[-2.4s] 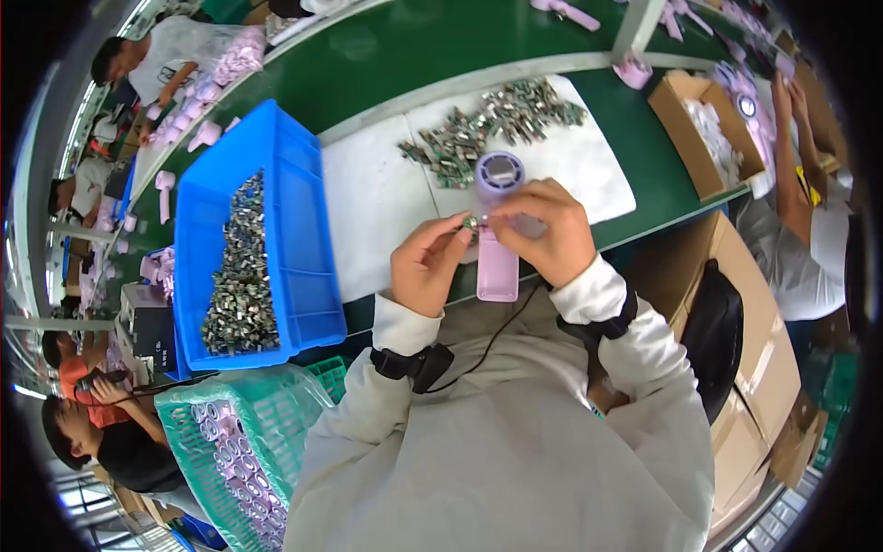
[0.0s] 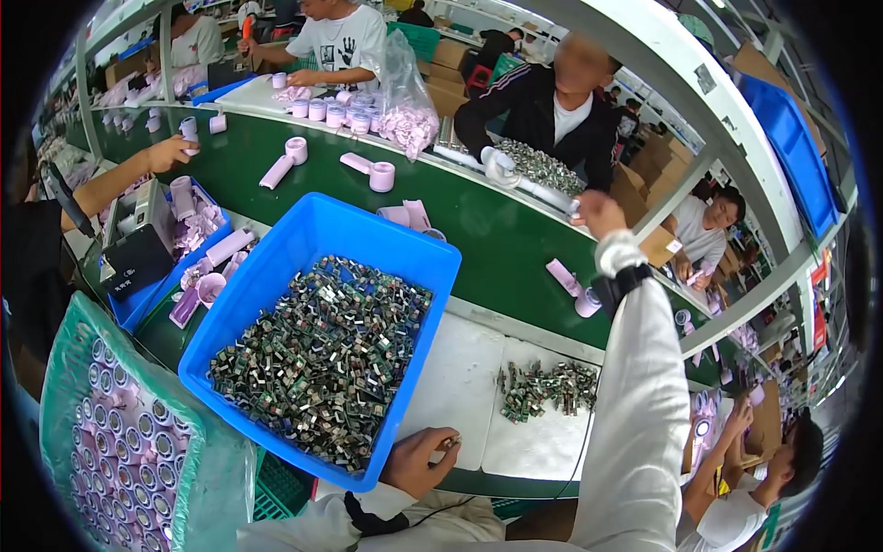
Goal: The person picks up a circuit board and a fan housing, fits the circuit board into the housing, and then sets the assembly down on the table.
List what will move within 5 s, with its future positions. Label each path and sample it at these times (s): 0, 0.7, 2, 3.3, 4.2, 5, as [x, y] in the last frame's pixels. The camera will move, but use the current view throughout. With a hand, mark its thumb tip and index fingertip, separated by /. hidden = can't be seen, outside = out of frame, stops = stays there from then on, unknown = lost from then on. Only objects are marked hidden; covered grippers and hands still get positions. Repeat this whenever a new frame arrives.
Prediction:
pink fan housing: [575, 288] [516, 231] [513, 455] [540, 441] [502, 458] [501, 466]
small green circuit board: [450, 442] [451, 444] [495, 474] [506, 468] [510, 445] [509, 464]
left hand: [448, 450]/[446, 436] [457, 451]/[457, 434] [492, 483]/[505, 468] [515, 478]/[521, 462] [501, 451]/[515, 436] [498, 469]/[512, 459]
right hand: [569, 213]/[569, 207] [511, 257]/[525, 246] [525, 466]/[523, 453] [528, 451]/[533, 442] [520, 464]/[522, 455] [518, 473]/[521, 465]

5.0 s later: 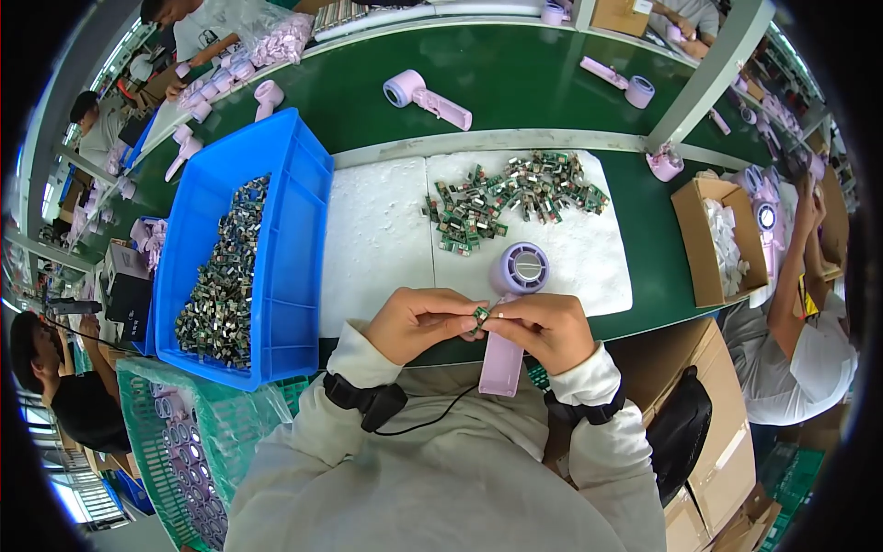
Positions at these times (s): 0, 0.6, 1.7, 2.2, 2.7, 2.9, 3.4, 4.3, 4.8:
pink fan housing: [510, 317] [518, 312] [517, 304] [472, 325] [463, 303] [511, 212] [417, 37] [463, 98] [463, 98]
pink fan housing: [425, 101] [425, 101] [425, 101] [425, 101] [425, 101] [425, 101] [425, 101] [522, 136] [506, 299]
small green circuit board: hidden hidden hidden hidden hidden hidden hidden [454, 248] [415, 254]
left hand: [468, 326]/[484, 309] [464, 326]/[479, 308] [472, 316]/[477, 290] [497, 321]/[502, 285] [499, 269]/[481, 224] [503, 250]/[492, 222] [477, 268]/[469, 237] [471, 263]/[472, 245] [425, 268]/[420, 248]
right hand: [495, 326]/[497, 314] [491, 321]/[497, 309] [503, 309]/[508, 299] [516, 301]/[520, 297] [604, 264]/[593, 255] [618, 174]/[601, 158] [474, 17]/[471, 12] [620, 166]/[616, 182] [537, 332]/[552, 320]

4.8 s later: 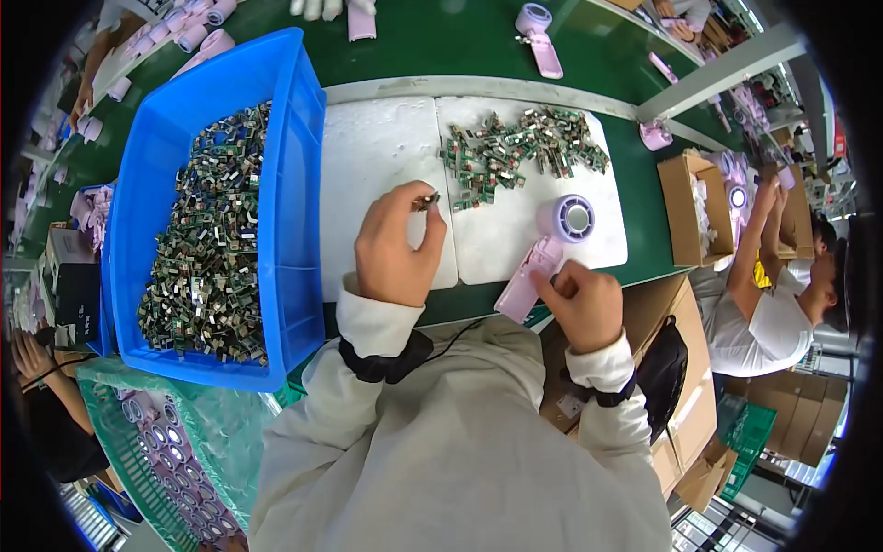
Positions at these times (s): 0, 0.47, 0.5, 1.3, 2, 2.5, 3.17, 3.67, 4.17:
pink fan housing: [548, 254] [542, 249] [539, 248] [553, 233] [539, 236] [540, 235] [520, 252] [508, 250] [509, 262]
small green circuit board: [426, 201] [450, 249] [445, 249] [530, 268] hidden hidden [486, 236] [479, 233] [490, 250]
left hand: [436, 217]/[434, 196] [452, 256]/[456, 239] [448, 257]/[453, 239] [533, 286]/[539, 266] [547, 291]/[556, 276] [543, 285]/[552, 270] [492, 253]/[493, 228] [474, 255]/[476, 224] [478, 261]/[488, 236]
right hand: [540, 282]/[553, 271] [532, 259]/[530, 240] [533, 257]/[529, 240] [535, 231]/[528, 224] [532, 258]/[518, 245] [527, 259]/[515, 245] [514, 251]/[511, 236] [509, 259]/[505, 247] [519, 265]/[516, 251]

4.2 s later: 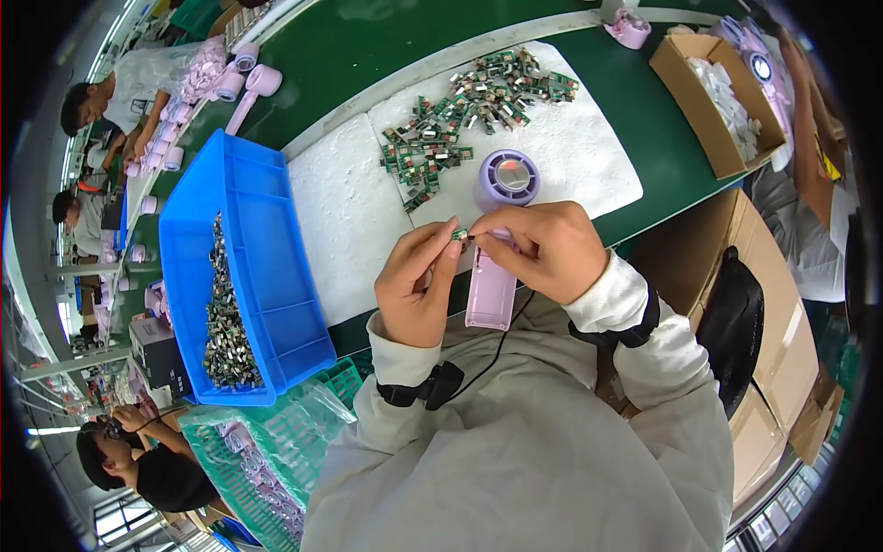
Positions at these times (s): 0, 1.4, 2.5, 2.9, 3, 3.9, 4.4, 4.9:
small green circuit board: [459, 236] [469, 249] [473, 247] [466, 235] [470, 235] [473, 237] [481, 238] hidden
left hand: [451, 252]/[451, 223] [460, 264]/[463, 236] [464, 268]/[472, 243] [462, 256]/[466, 229] [462, 256]/[465, 227] [469, 254]/[466, 226] [475, 260]/[470, 233] [494, 256]/[480, 229]
right hand: [493, 243]/[483, 229] [498, 257]/[490, 243] [497, 254]/[492, 241] [500, 258]/[490, 241] [499, 267]/[484, 251] [503, 241]/[482, 211] [509, 242]/[519, 231] [518, 236]/[540, 232]

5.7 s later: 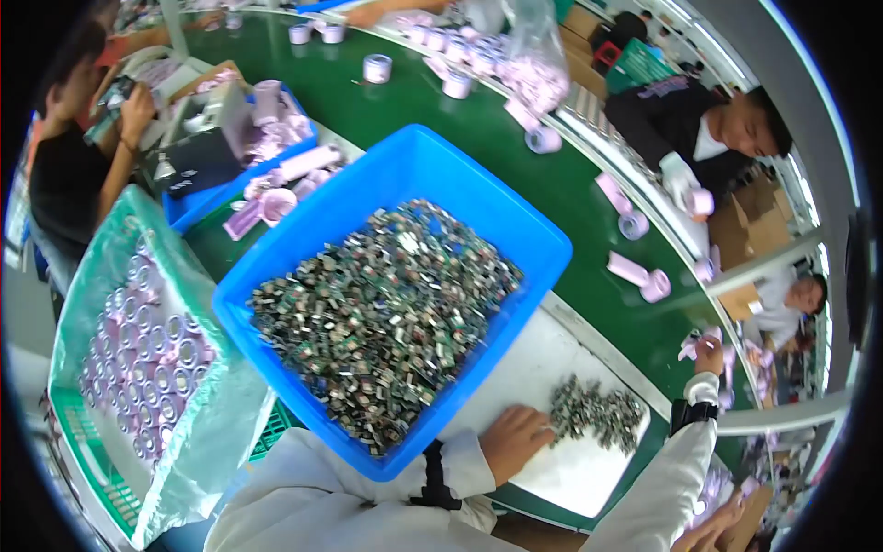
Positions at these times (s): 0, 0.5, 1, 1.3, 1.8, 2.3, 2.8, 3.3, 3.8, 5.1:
pink fan housing: [698, 344] [668, 328] stops
pink fan housing: [640, 277] [651, 289] [659, 535] [578, 521] [589, 514] [609, 515] [585, 497] [582, 482] [577, 481] [570, 488]
small green circuit board: hidden hidden [551, 420] [535, 436] [523, 475] [538, 505] [526, 499] [530, 480] [544, 447] [560, 464]
left hand: [536, 446]/[549, 435] [533, 453]/[548, 439] [543, 432]/[552, 417] [531, 448]/[541, 435] [522, 483]/[535, 475] [531, 507]/[549, 504] [521, 503]/[537, 497] [523, 486]/[536, 477] [537, 457]/[546, 443] [544, 467]/[568, 458]
right hand: [696, 344]/[703, 334] [650, 285]/[659, 273] [651, 399]/[676, 373] [583, 471]/[611, 454] [572, 488]/[599, 466] [588, 479]/[601, 469] [565, 476]/[577, 466] [554, 468]/[560, 456] [555, 459]/[560, 453] [552, 474]/[561, 471]

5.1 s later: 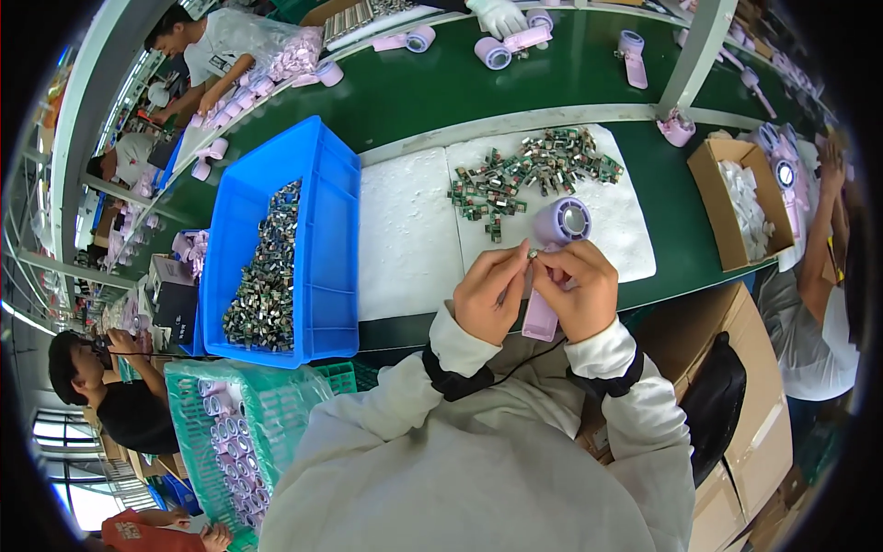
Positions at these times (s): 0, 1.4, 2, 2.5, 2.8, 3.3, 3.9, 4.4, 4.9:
pink fan housing: [552, 268] [566, 265] [552, 263] [553, 261] [560, 258] [576, 251] [576, 228] [667, 184] [632, 58]
left hand: [521, 270]/[528, 241] [535, 263]/[538, 239] [523, 261]/[529, 237] [523, 268]/[528, 244] [526, 262]/[534, 240] [552, 261]/[554, 237] [557, 252]/[556, 226] [525, 237]/[521, 236] [477, 270]/[476, 245]
right hand: [541, 270]/[542, 259] [561, 263]/[559, 251] [538, 271]/[537, 257] [555, 265]/[558, 254] [558, 258]/[562, 246] [569, 245]/[575, 244] [575, 220]/[581, 217] [671, 183]/[660, 177] [634, 35]/[629, 46]

